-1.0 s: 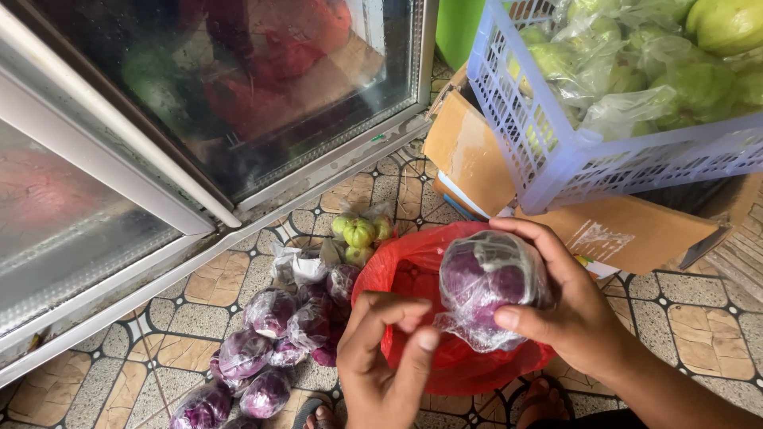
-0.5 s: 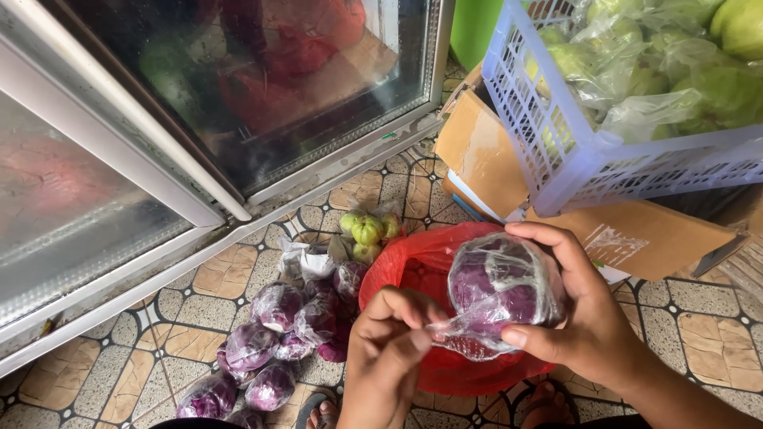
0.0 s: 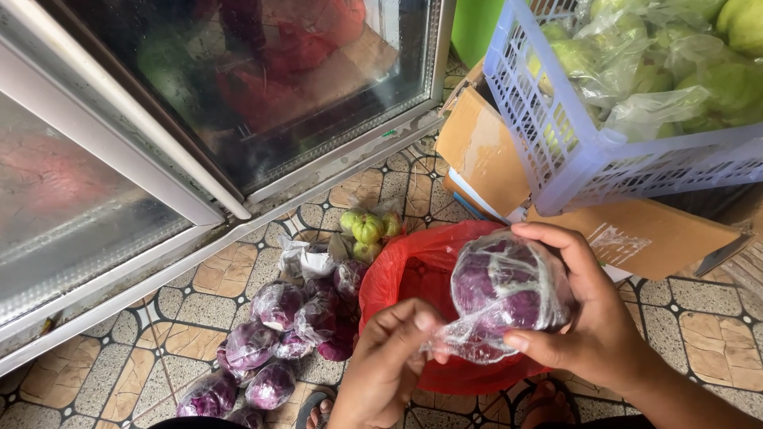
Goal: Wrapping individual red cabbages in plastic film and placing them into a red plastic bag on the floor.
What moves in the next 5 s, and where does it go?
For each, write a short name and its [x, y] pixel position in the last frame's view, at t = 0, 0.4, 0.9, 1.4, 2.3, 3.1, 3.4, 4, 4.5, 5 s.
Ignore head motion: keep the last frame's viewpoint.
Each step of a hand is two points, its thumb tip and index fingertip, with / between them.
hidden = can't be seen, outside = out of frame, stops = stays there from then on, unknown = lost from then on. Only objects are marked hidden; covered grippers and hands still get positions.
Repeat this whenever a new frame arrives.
red cabbage in plastic film: [509, 291] [505, 295] [501, 307] [493, 314] [489, 337] [477, 297] [474, 293] [487, 289] [500, 273] [516, 252]
left hand: [429, 317]/[442, 332] [405, 321]/[391, 314] [417, 317]/[439, 333] [417, 345]/[426, 346] [420, 294]/[423, 300] [414, 280]/[426, 275] [402, 304]/[385, 264] [483, 322]/[472, 296] [529, 348]/[529, 326] [543, 343]/[544, 314]
right hand: [512, 338]/[520, 232] [506, 346]/[514, 238] [500, 359]/[506, 250] [497, 366]/[503, 257] [483, 394]/[487, 285] [512, 275]/[472, 257] [504, 269]/[465, 254] [509, 269]/[475, 253] [523, 257]/[499, 237] [564, 219]/[502, 224]

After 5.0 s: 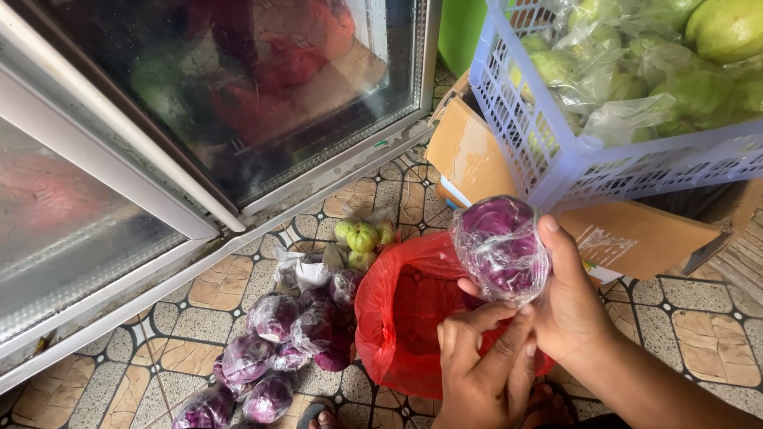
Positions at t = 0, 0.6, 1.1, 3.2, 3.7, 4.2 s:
red cabbage in plastic film: [501, 249] [504, 250] [479, 268] [188, 367] [185, 383] [185, 383]
left hand: [529, 336]/[528, 308] [498, 330]/[483, 288] [457, 312]/[424, 267] [211, 345]/[178, 367] [171, 323]/[142, 340] [430, 274]/[436, 262]
right hand: [545, 216]/[489, 223] [545, 228]/[485, 224] [504, 265]/[472, 236] unknown

